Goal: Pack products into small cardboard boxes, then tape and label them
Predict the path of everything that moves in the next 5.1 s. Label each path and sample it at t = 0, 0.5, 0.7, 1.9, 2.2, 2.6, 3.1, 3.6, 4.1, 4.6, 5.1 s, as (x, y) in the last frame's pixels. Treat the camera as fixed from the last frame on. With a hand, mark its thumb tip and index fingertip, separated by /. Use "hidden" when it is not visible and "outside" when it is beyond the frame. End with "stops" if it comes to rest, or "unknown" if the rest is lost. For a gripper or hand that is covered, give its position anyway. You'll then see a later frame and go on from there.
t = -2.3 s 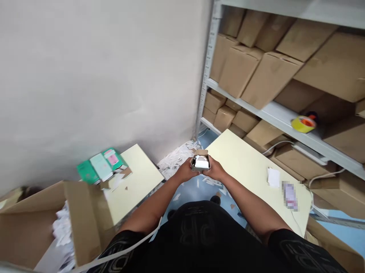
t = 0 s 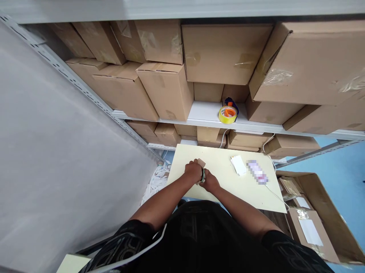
small green and pink product box: (202, 170) (193, 171) (194, 162) (194, 162) (194, 162) (194, 162) (194, 162) (194, 162) (242, 143) (214, 146) (204, 144)
pale blue tumbler with shiny lid: (203, 175) (188, 156) (189, 169) (195, 166) (194, 165) (199, 162) (215, 164) (247, 182) (249, 176) (226, 156) (218, 162)
left hand: (202, 181)/(200, 171) (178, 158)/(177, 147) (179, 164)/(181, 152) (195, 163)/(194, 157) (194, 162)/(193, 155) (200, 161)/(197, 154) (216, 174)/(213, 160) (228, 150)/(223, 152) (223, 149)/(221, 151) (211, 161)/(209, 163) (205, 162)/(205, 166)
right hand: (201, 183)/(202, 173) (200, 182)/(206, 167) (215, 171)/(210, 170) (196, 185)/(200, 173) (199, 178)/(198, 172) (199, 175)/(202, 166) (215, 164)/(222, 155) (251, 181)/(256, 177) (257, 176)/(259, 170) (225, 161)/(232, 150) (217, 167)/(222, 155)

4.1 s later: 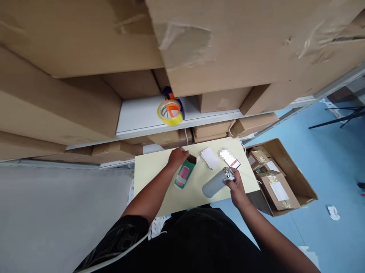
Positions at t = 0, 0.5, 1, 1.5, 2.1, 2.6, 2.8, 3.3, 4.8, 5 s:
small green and pink product box: (185, 172) (129, 212) (115, 212) (132, 204) (146, 194) (161, 186) (151, 179) (134, 169) (149, 163) (149, 163)
pale blue tumbler with shiny lid: (218, 182) (183, 174) (177, 182) (174, 179) hidden hidden hidden hidden hidden hidden
left hand: (187, 153)/(186, 155) (173, 177)/(172, 180) (164, 184)/(166, 186) (162, 183)/(164, 185) (165, 184)/(167, 178) (173, 191)/(168, 173) (162, 185)/(157, 169) (141, 176)/(137, 162) (172, 207)/(172, 203) (168, 210)/(169, 206)
right hand: (226, 181)/(227, 170) (183, 181)/(190, 164) (177, 189)/(181, 171) (178, 188)/(180, 167) (175, 186)/(175, 176) (179, 188)/(178, 171) (169, 183)/(167, 166) (147, 174)/(148, 159) (200, 184)/(198, 183) (196, 145)/(196, 141)

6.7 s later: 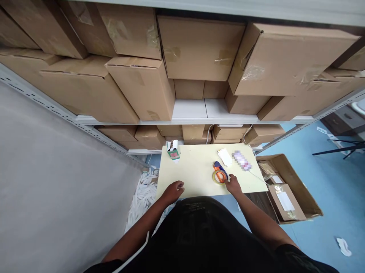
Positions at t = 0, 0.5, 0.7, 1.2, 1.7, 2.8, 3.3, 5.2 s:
left hand: (183, 189)/(185, 186) (182, 192)/(183, 188) (184, 206)/(184, 200) (191, 262)/(187, 252) unknown
right hand: (226, 179)/(228, 176) (221, 173)/(222, 170) (213, 169)/(212, 166) (200, 195)/(198, 190) outside unknown

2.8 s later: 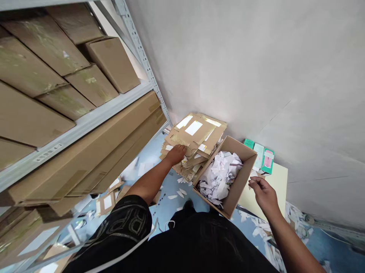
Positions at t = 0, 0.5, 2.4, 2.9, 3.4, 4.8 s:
left hand: (183, 156)/(188, 149) (178, 157)/(185, 152) outside outside outside outside
right hand: (251, 180)/(250, 179) (233, 205)/(234, 203) unknown

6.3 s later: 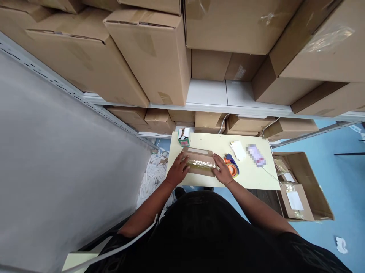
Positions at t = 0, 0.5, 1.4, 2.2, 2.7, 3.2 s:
orange and blue tape dispenser with yellow tape: (231, 165) (231, 165) (223, 156) (202, 155) (198, 157) (199, 154)
left hand: (188, 167)/(189, 158) (191, 165)/(192, 154) (197, 158)/(200, 156) (185, 152)/(187, 154) (182, 156)/(182, 152) (197, 166)/(191, 150)
right hand: (214, 168)/(212, 155) (214, 166)/(212, 154) (230, 159)/(229, 147) (212, 161)/(207, 149) (208, 162)/(203, 150) (207, 160)/(202, 147)

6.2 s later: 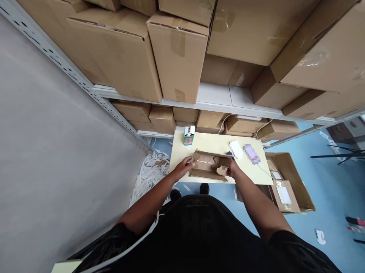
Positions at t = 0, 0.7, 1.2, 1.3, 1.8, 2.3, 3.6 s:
small brown cardboard shipping box: (210, 165) (211, 160) (200, 190) (192, 217) outside outside outside
left hand: (195, 164)/(195, 159) (201, 170)/(195, 163) (190, 221)/(184, 208) outside/(171, 247) unknown
right hand: (225, 157)/(222, 163) (224, 165)/(221, 158) (214, 181)/(213, 181) (207, 200)/(204, 196) outside outside unknown

